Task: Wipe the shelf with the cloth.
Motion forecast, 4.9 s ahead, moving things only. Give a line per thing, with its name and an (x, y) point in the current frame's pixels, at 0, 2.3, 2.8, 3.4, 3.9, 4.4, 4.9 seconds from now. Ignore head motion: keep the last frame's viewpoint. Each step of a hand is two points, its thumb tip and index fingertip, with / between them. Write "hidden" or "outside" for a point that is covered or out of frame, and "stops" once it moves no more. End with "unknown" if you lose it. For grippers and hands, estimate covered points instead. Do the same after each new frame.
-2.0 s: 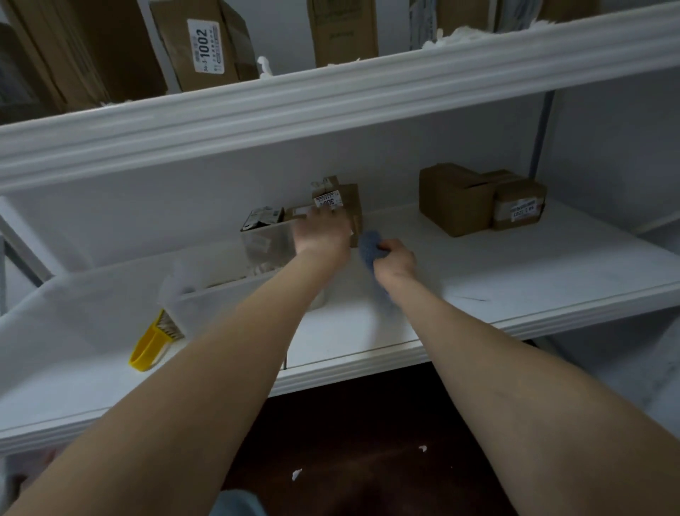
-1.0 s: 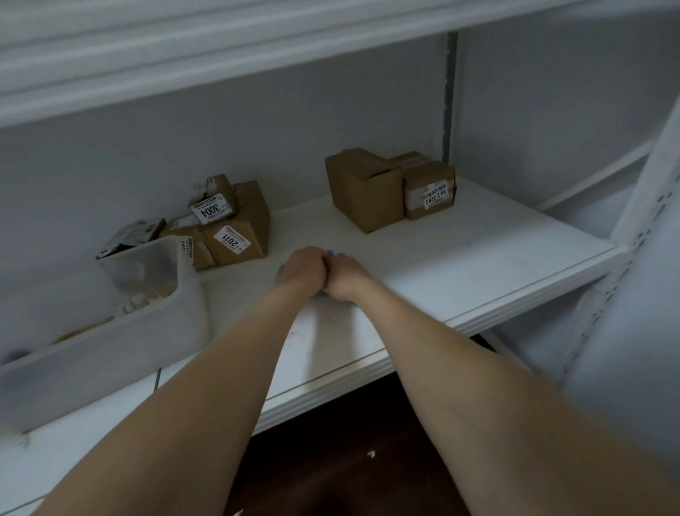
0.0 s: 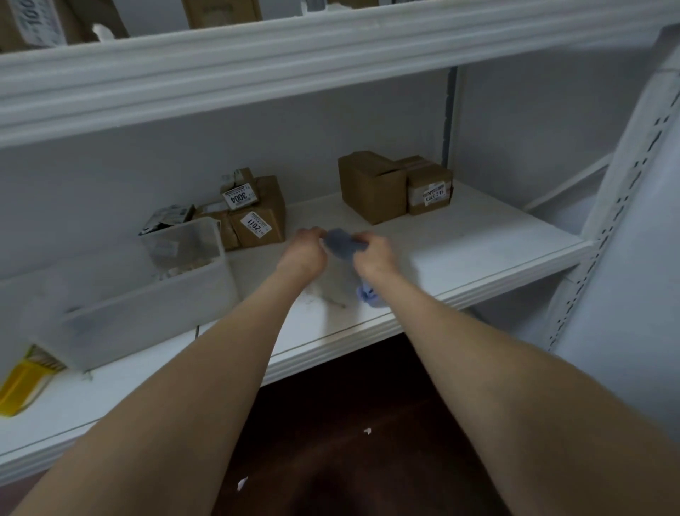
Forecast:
blue cloth: (353, 259) (334, 237) (325, 219) (319, 216) (308, 273) (366, 247) (313, 280)
right hand: (356, 249)/(353, 240) (337, 250)/(340, 252) (331, 227)/(334, 228) (320, 226)/(322, 224) (310, 283)/(314, 280) (366, 242)/(381, 222) (309, 283)/(319, 277)

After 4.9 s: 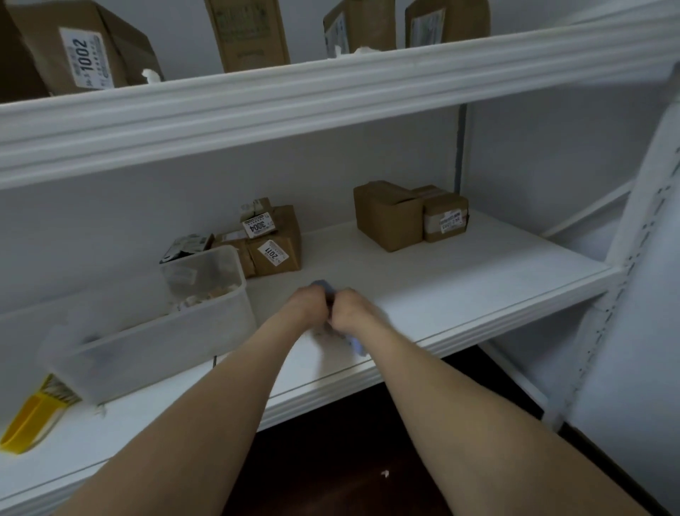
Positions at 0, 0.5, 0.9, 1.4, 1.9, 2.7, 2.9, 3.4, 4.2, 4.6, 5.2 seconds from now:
blue cloth: (331, 309) (479, 233) (404, 259) (353, 283) (306, 313) (303, 328) (301, 333) (262, 322) (242, 280) (259, 309) (376, 306)
translucent plastic bin: (151, 325) (151, 325) (151, 325) (151, 325) (151, 325) (182, 311) (165, 317) (101, 337) (94, 341) stops
left hand: (327, 307)/(326, 300) (426, 261)/(431, 244) (386, 271)/(385, 261) (297, 276)/(304, 262) (276, 312)/(277, 294) (160, 333)/(166, 312) (131, 325)/(139, 331) (137, 302)/(156, 274) (229, 284)/(230, 285) (234, 292)/(234, 294) (248, 297)/(245, 302)
right hand: (328, 312)/(337, 305) (493, 241)/(497, 228) (404, 273)/(410, 269) (365, 279)/(364, 272) (305, 333)/(317, 321) (261, 283)/(275, 284) (285, 331)/(301, 302) (263, 292)/(257, 292) (237, 298)/(241, 280) (242, 320)/(247, 313) (360, 304)/(377, 303)

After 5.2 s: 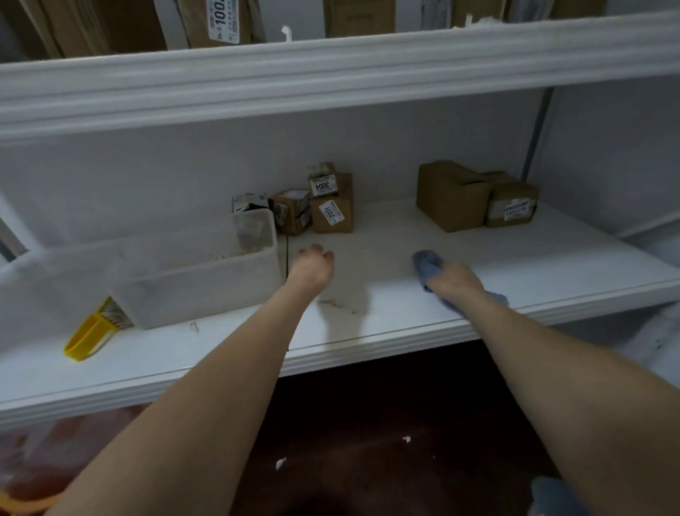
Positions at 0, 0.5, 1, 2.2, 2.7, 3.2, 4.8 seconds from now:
blue cloth: (441, 278) (338, 275) (330, 297) (342, 303) (342, 303) (342, 303) (310, 236)
translucent plastic bin: (191, 270) (191, 270) (191, 270) (335, 218) (426, 232) (428, 242) (434, 242)
left hand: (327, 251)/(320, 256) (310, 253)/(310, 254) (267, 262)/(274, 246) (313, 222)/(314, 222) (413, 236)/(420, 234) (375, 233)/(391, 219) (295, 244)/(302, 238)
right hand: (423, 275)/(438, 277) (346, 274)/(346, 276) (303, 296)/(319, 293) (380, 200)/(391, 223) (449, 225)/(469, 245) (453, 247)/(454, 252) (306, 245)/(310, 241)

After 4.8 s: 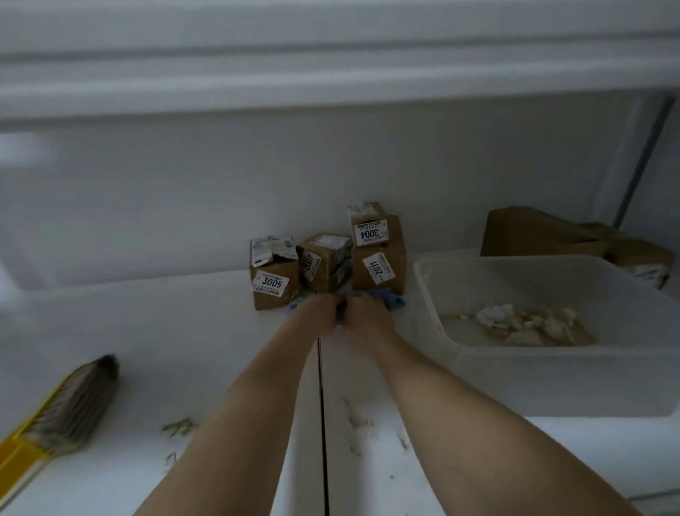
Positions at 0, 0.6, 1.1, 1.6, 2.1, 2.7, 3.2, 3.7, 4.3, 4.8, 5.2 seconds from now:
blue cloth: (351, 302) (347, 361) (360, 433) (329, 360) (328, 386) (374, 413) (273, 355) (291, 364) (277, 369) (277, 369) (280, 363)
yellow scrub brush: (53, 426) (53, 426) (53, 426) (53, 426) (53, 426) (53, 426) (53, 426) (60, 426) (224, 331) (374, 326) (384, 324)
left hand: (329, 309)/(336, 299) (336, 380)/(332, 371) (356, 442)/(341, 439) (324, 358)/(306, 364) (310, 397)/(303, 391) (363, 416)/(354, 408) (188, 358)/(204, 333) (4, 447)/outside (192, 329)/(183, 339) (303, 336)/(315, 331) (260, 399)/(286, 376)
right hand: (343, 312)/(347, 305) (351, 382)/(360, 346) (379, 449)/(375, 411) (335, 357)/(330, 343) (331, 393)/(331, 373) (374, 431)/(382, 408) (268, 374)/(286, 350) (214, 383)/(233, 351) (207, 327)/(222, 363) (363, 354)/(362, 347) (380, 341)/(392, 334)

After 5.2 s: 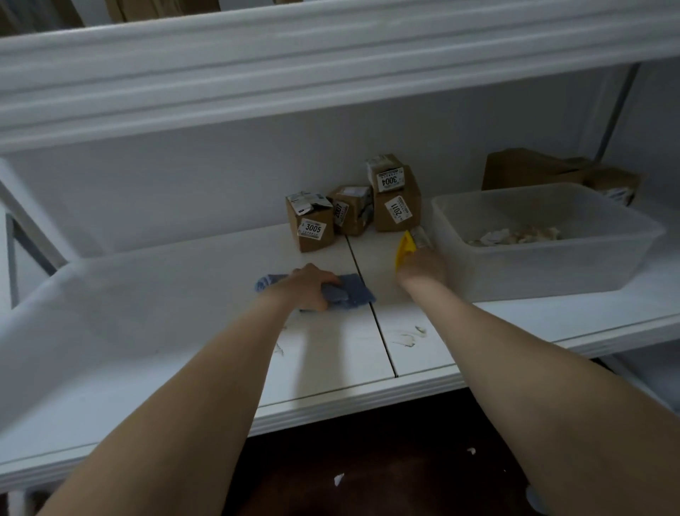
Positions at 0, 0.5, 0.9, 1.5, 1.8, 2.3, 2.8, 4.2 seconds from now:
blue cloth: (327, 290) (265, 250) (290, 281) (214, 273) (295, 280) (172, 313) (156, 307) (77, 307)
left hand: (326, 307)/(339, 293) (246, 262)/(246, 255) (287, 288)/(294, 278) (237, 284)/(229, 264) (270, 296)/(290, 290) (190, 314)/(171, 299) (141, 312)/(155, 298) (88, 308)/(72, 306)
right hand: (409, 260)/(416, 256) (322, 265)/(330, 255) (328, 265)/(332, 259) (332, 267)/(337, 258) (320, 271)/(329, 260) (265, 288)/(266, 278) (198, 302)/(202, 287) (184, 279)/(186, 269)

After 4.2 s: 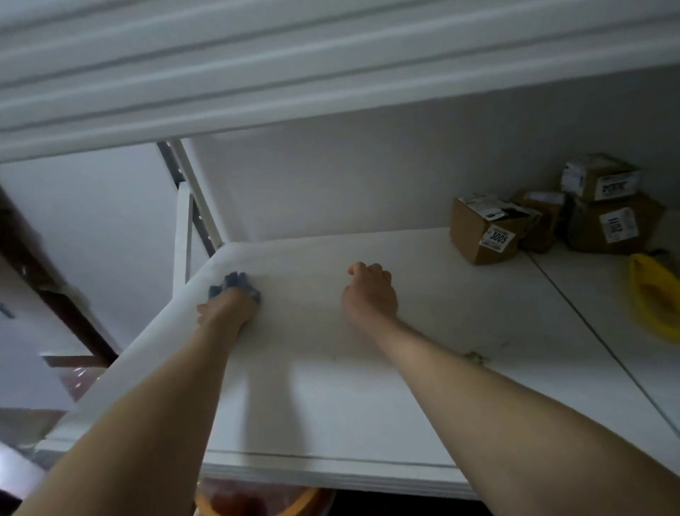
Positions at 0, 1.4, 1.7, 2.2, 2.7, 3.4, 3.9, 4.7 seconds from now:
blue cloth: (234, 289) (293, 260) (336, 255) (424, 301) (310, 288) (359, 290) (436, 324) (442, 341)
left hand: (252, 294)/(236, 289) (296, 270)/(282, 250) (342, 245)/(312, 245) (415, 308)/(402, 305) (319, 289)/(296, 280) (342, 304)/(343, 289) (427, 335)/(416, 324) (450, 361)/(418, 332)
right hand: (356, 280)/(354, 268) (423, 274)/(417, 262) (428, 272)/(424, 261) (459, 277)/(461, 267) (463, 287)/(463, 271) (489, 300)/(487, 283) (515, 306)/(519, 286) (540, 330)/(544, 306)

